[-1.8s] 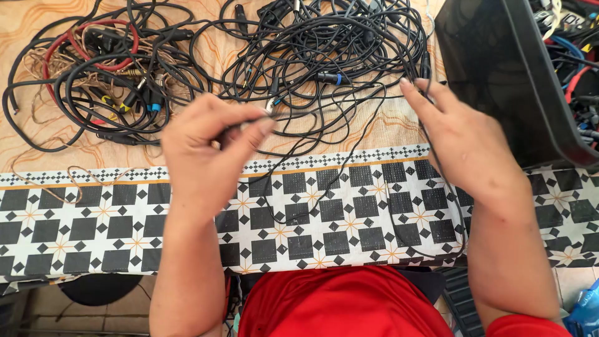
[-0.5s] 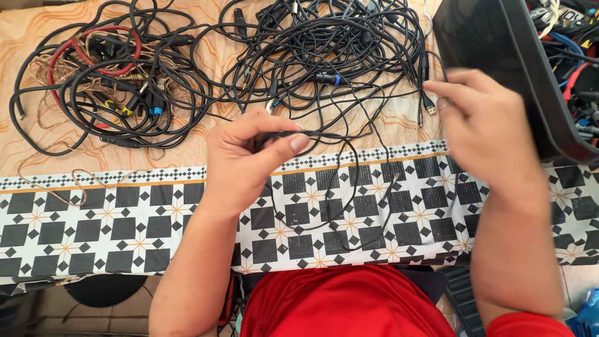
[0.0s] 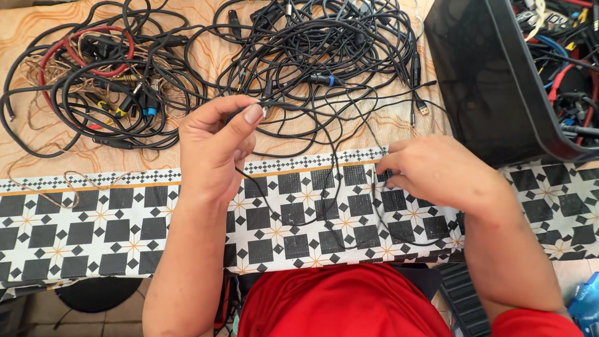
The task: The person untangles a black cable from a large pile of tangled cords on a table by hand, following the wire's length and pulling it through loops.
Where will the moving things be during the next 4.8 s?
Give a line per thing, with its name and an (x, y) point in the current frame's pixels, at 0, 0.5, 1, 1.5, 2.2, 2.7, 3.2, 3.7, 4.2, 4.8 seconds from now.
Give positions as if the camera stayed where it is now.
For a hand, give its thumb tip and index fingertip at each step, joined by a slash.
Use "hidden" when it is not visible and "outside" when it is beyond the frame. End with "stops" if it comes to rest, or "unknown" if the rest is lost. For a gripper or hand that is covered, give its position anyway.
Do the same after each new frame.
thin black audio cable: (332, 159) (306, 164) (333, 154) (337, 143) (354, 160) (350, 155) (349, 134) (351, 173) (343, 189) (352, 174)
left hand: (253, 114)/(252, 104) (241, 142)/(244, 129) (285, 137)/(286, 127) (291, 129)/(291, 122) (342, 166)/(339, 155) (312, 157)/(324, 149) (301, 120)/(303, 101) (300, 175)/(315, 167) (336, 170)/(332, 175) (341, 177)/(349, 164)
right hand: (390, 185)/(379, 169) (306, 172)/(317, 171) (289, 109)/(290, 100) (343, 177)/(326, 151) (367, 165)/(367, 155) (382, 164)/(379, 149) (371, 145)/(373, 135) (373, 185)/(367, 174) (357, 197)/(356, 188) (363, 175)/(361, 169)

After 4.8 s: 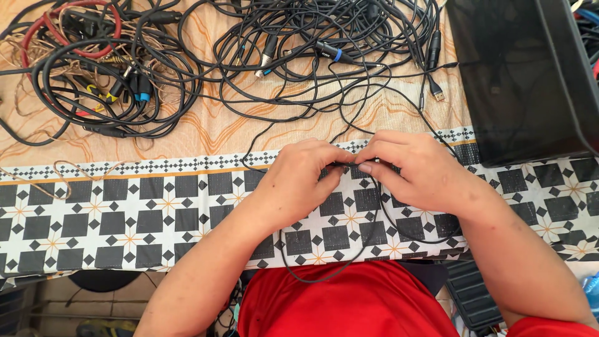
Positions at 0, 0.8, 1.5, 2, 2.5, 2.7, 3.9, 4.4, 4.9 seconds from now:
thin black audio cable: (354, 167) (349, 153) (348, 153) (353, 153) (354, 152) (355, 150) (383, 136) (379, 136) (352, 142)
left hand: (341, 170)/(350, 157) (343, 155)/(345, 141) (349, 162)/(344, 141) (354, 163)/(352, 141) (351, 158)/(352, 144) (347, 157)/(348, 144) (302, 131)/(295, 132) (288, 126)/(277, 133) (272, 120)/(261, 127)
right hand: (366, 169)/(363, 161) (355, 163)/(359, 139) (365, 152)/(358, 142) (364, 154)/(364, 145) (371, 160)/(365, 156) (358, 164)/(367, 152) (530, 75)/(522, 89) (501, 113)/outside (418, 110)/(483, 40)

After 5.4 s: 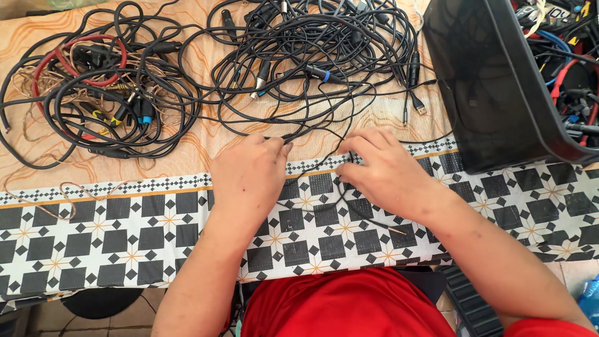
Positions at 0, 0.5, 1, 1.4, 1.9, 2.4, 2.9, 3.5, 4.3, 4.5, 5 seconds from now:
thin black audio cable: (337, 164) (347, 151) (354, 145) (337, 164) (335, 163) (335, 165) (336, 166) (336, 161) (334, 148) (333, 152) (331, 171)
left hand: (289, 145)/(277, 153) (288, 145)/(278, 151) (308, 147)/(301, 148) (329, 170)/(324, 165) (331, 174)/(326, 144) (334, 179)/(329, 152) (334, 183)/(325, 150) (289, 130)/(316, 139) (282, 146)/(284, 119) (279, 149)/(283, 127) (265, 174)/(275, 162)
right hand: (351, 179)/(342, 172) (403, 141)/(397, 146) (413, 119)/(413, 111) (357, 165)/(347, 153) (351, 164)/(346, 153) (350, 164)/(342, 152) (353, 170)/(342, 159) (356, 163)/(350, 153) (363, 150)/(361, 143) (359, 154)/(356, 146) (352, 174)/(343, 169)

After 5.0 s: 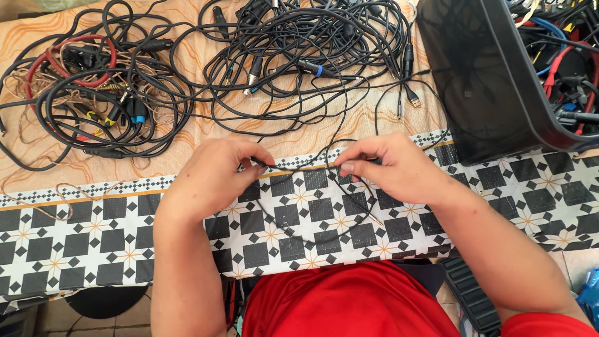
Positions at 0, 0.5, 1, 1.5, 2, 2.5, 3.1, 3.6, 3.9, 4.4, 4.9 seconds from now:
thin black audio cable: (326, 167) (328, 179) (334, 176) (334, 170) (331, 165) (329, 164) (333, 166) (330, 163) (336, 160) (345, 153) (353, 142)
left hand: (259, 171)/(269, 159) (271, 183)/(273, 160) (332, 189)/(332, 165) (332, 172)/(330, 163) (324, 178)/(325, 163) (328, 175)/(325, 155) (330, 170)/(328, 160) (324, 161)/(321, 152) (333, 185)/(317, 138) (337, 206)/(311, 129) (326, 211)/(293, 126)
right hand: (347, 168)/(338, 164) (346, 181)/(338, 176) (342, 178)/(339, 173) (341, 164)/(346, 155) (340, 170)/(332, 152) (346, 165)/(333, 154) (346, 168)/(338, 159) (336, 168)/(339, 160) (348, 164)/(352, 164) (373, 135)/(363, 125) (470, 102)/(490, 47)

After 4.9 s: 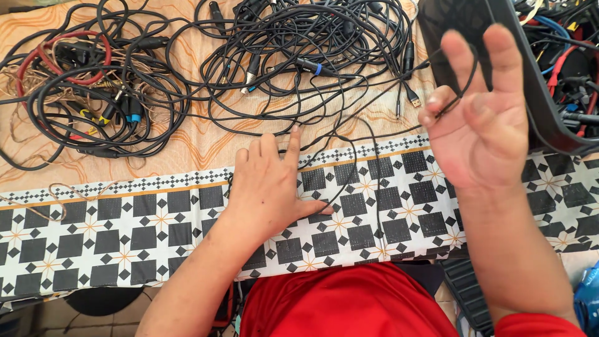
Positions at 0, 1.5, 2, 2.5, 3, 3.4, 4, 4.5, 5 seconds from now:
thin black audio cable: (354, 142) (315, 156) (329, 153) (338, 153) (341, 155) (318, 159) (324, 161) stops
left hand: (326, 212)/(293, 126) (299, 153)/(279, 149) (297, 154)/(280, 146) (305, 157)/(284, 154) (308, 158)/(285, 156) (313, 168)/(297, 162) (313, 170)/(297, 156) (285, 155)/(293, 117) (306, 157)/(293, 117)
right hand: (474, 104)/(494, 48) (334, 181)/(313, 171) (411, 117)/(403, 125) (389, 131)/(382, 115) (386, 128)/(384, 123) (330, 170)/(322, 153) (340, 163)/(337, 155) (343, 157)/(340, 151) (338, 159)/(337, 154)

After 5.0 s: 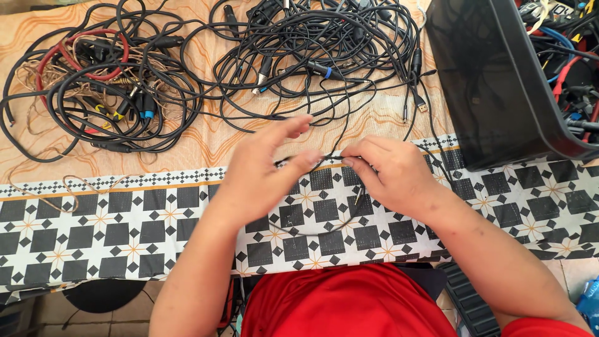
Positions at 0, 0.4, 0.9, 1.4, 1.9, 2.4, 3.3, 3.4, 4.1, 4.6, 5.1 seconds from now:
thin black audio cable: (333, 159) (340, 166) (340, 164) (342, 162) (341, 164) (341, 157) (349, 162) (349, 162) (354, 155) (342, 152) (344, 161)
left hand: (317, 156)/(305, 117) (340, 177)/(345, 141) (336, 170)/(336, 159) (336, 163)/(334, 151) (340, 171)/(338, 154) (335, 161)/(334, 149) (354, 194)/(335, 140) (350, 198)/(332, 141) (347, 209)/(316, 129) (347, 213)/(304, 128) (345, 214)/(299, 129)
right hand: (347, 160)/(347, 155) (346, 165)/(346, 157) (348, 161)/(350, 151) (346, 175)/(346, 148) (352, 164)/(349, 154) (356, 163)/(352, 156) (357, 164)/(364, 172) (358, 165)/(366, 172) (437, 126)/(433, 94) (464, 129)/(548, 72) (417, 125)/(419, 88)

